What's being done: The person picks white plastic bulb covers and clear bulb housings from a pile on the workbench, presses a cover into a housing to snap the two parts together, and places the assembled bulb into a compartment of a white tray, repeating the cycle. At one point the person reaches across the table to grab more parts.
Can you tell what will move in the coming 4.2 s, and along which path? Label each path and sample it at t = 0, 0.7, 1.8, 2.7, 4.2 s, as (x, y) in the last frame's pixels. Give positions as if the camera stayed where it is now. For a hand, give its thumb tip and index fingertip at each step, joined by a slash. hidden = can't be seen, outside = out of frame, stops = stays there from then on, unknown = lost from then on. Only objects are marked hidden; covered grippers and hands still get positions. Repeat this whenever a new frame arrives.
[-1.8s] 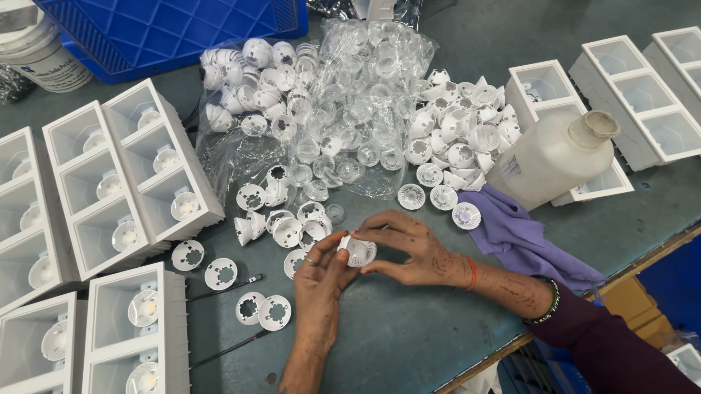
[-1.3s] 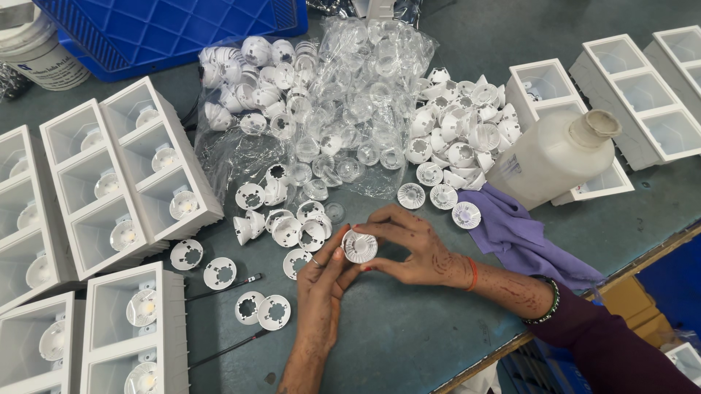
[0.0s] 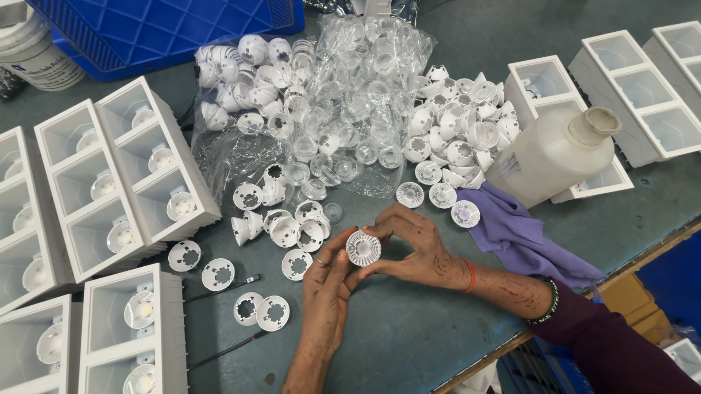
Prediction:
white plastic bulb cover: (363, 248) (363, 250) (333, 215) (289, 147) (317, 98)
clear ribbed bulb housing: (363, 248) (363, 250) (332, 215) (289, 146) (317, 94)
left hand: (341, 251)/(354, 231) (342, 253)/(355, 234) (327, 213)/(338, 203) (288, 151)/(295, 142) (303, 101)/(314, 98)
right hand: (363, 272)/(367, 232) (363, 275)/(365, 234) (331, 221)/(311, 189) (296, 147)/(274, 126) (329, 103)/(318, 91)

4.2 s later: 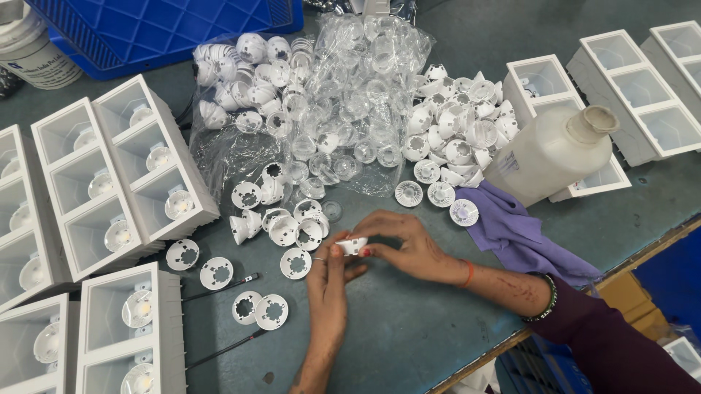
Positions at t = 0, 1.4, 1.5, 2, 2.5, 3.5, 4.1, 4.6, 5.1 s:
white plastic bulb cover: (352, 247) (431, 135) (430, 140) (427, 163) (424, 184) stops
clear ribbed bulb housing: (352, 243) (431, 133) (430, 138) (427, 161) (424, 183) stops
white plastic bulb cover: (283, 230) (283, 230) (283, 230) (282, 249) (289, 255) (301, 260) (350, 250) (324, 251) (312, 258)
clear ribbed bulb housing: (331, 210) (331, 210) (331, 210) (331, 210) (331, 210) (356, 264) (385, 232) (368, 265) (357, 269)
white plastic bulb cover: (295, 263) (295, 263) (293, 269) (286, 293) (282, 307) hidden (277, 290) stops
white plastic bulb cover: (308, 233) (308, 233) (308, 233) (311, 249) (332, 265) (345, 278) (320, 249) (312, 255) (304, 261)
left hand: (336, 250)/(346, 235) (302, 240)/(300, 229) (293, 260)/(289, 244) (326, 275)/(316, 253) (337, 278)/(328, 266) (294, 274)/(294, 250) (352, 257)/(347, 241) (325, 259)/(317, 242) (321, 269)/(303, 242)
right hand: (365, 253)/(352, 239) (432, 131)/(427, 118) (405, 171)/(396, 162) (407, 200)/(404, 190) (369, 254)/(354, 229) (364, 280)/(344, 245) (381, 242)/(365, 222) (367, 284)/(355, 257) (361, 286)/(349, 247)

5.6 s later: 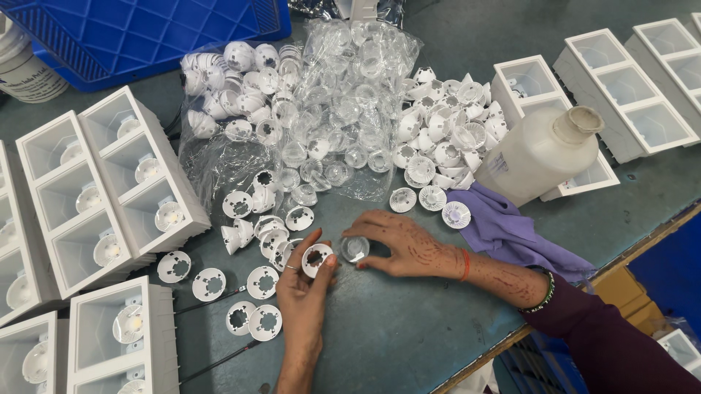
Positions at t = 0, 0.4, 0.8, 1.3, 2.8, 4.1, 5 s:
white plastic bulb cover: (318, 260) (338, 253) (345, 255) (353, 253) (338, 265) (339, 264) (348, 284)
clear ribbed bulb housing: (354, 248) (360, 243) (354, 256) (355, 256) (338, 265) (338, 259) (348, 280)
left hand: (332, 260)/(317, 233) (323, 255)/(326, 230) (340, 265)/(340, 240) (337, 262)/(342, 239) (330, 267)/(334, 248) (335, 274)/(353, 263) (368, 291)/(334, 248)
right hand: (359, 269)/(343, 233) (364, 265)/(349, 228) (359, 277)/(345, 239) (360, 274)/(350, 236) (352, 264)/(327, 242) (352, 277)/(333, 247) (356, 289)/(340, 273)

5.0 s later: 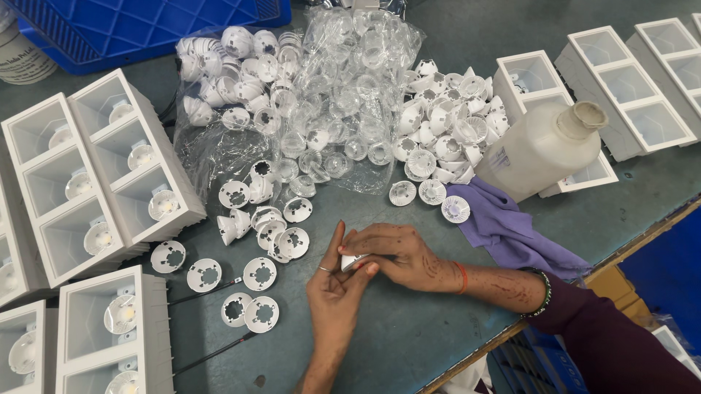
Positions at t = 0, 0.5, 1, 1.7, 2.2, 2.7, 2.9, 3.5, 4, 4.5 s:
white plastic bulb cover: (353, 260) (350, 266) (358, 258) (359, 262) (357, 260) (356, 277) (352, 273) (345, 277) (348, 260) (332, 264)
clear ribbed bulb housing: (353, 256) (349, 264) (358, 255) (359, 259) (357, 259) (356, 276) (352, 273) (345, 277) (350, 259) (340, 264)
left hand: (372, 267)/(339, 226) (369, 270)/(357, 245) (342, 256)/(352, 238) (373, 276)/(321, 235) (377, 282)/(306, 239) (375, 280)/(341, 238) (364, 276)/(340, 240) (354, 277)/(336, 248) (335, 274)/(342, 251) (329, 273)/(328, 261)
right hand: (361, 265)/(345, 249) (364, 266)/(350, 260) (364, 254)/(347, 245) (356, 264)/(342, 242) (358, 263)/(342, 257) (358, 281)/(342, 275) (355, 279)/(338, 273) (340, 279)/(334, 277) (344, 260)/(330, 234) (340, 285)/(324, 250)

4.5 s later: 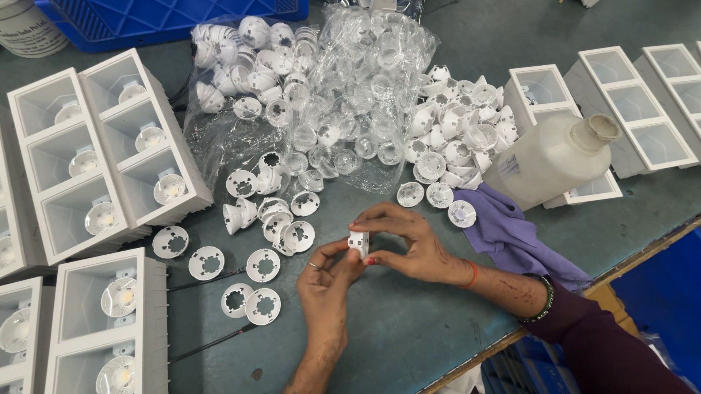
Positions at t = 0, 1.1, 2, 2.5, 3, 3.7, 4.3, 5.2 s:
white plastic bulb cover: (357, 244) (344, 243) (343, 247) (351, 245) (362, 249) (370, 251) (368, 255) (366, 260)
clear ribbed bulb housing: (365, 244) (364, 234) (359, 256) (364, 251) (366, 252) (370, 251) (368, 255) (366, 260)
left hand: (352, 254)/(350, 243) (327, 248)/(340, 248) (322, 247)/(328, 239) (334, 248)/(344, 229) (343, 252)/(351, 231) (348, 255)/(357, 233) (347, 257)/(358, 236) (349, 263)/(356, 241)
right hand: (367, 264)/(353, 228) (376, 243)/(359, 226) (371, 275)/(355, 238) (363, 273)/(361, 232) (366, 276)/(363, 232) (369, 275)/(373, 234) (367, 282)/(376, 238) (364, 287)/(380, 244)

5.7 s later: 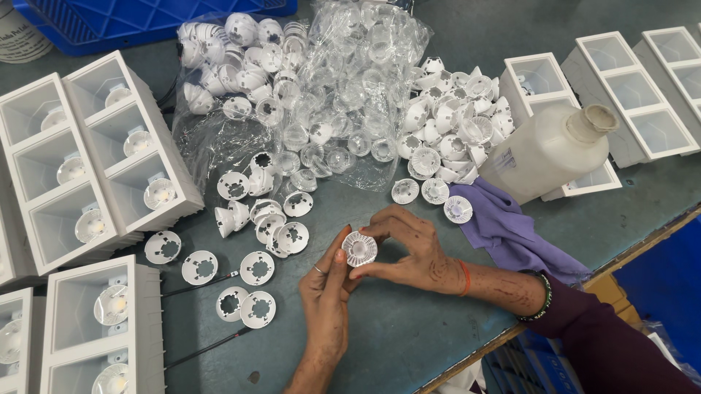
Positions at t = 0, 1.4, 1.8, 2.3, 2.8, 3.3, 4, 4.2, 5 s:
white plastic bulb cover: (358, 250) (352, 258) (353, 258) (346, 248) (350, 250) (350, 243) (347, 253) (338, 253) (330, 246)
clear ribbed bulb housing: (358, 250) (352, 258) (353, 258) (346, 248) (350, 248) (356, 245) (349, 252) (340, 250) (332, 239)
left hand: (340, 254)/(346, 232) (342, 257)/(350, 236) (343, 259)/(347, 237) (347, 261)/(333, 240) (346, 260)/(338, 232) (349, 261)/(337, 237) (336, 256)/(337, 243) (339, 257)/(342, 240) (335, 255)/(321, 235)
right hand: (356, 275)/(366, 230) (361, 258)/(335, 228) (359, 252)/(339, 235) (354, 272)/(338, 230) (364, 266)/(344, 234) (367, 235)/(348, 224) (358, 258)/(343, 238) (354, 257)/(341, 237) (351, 269)/(348, 242)

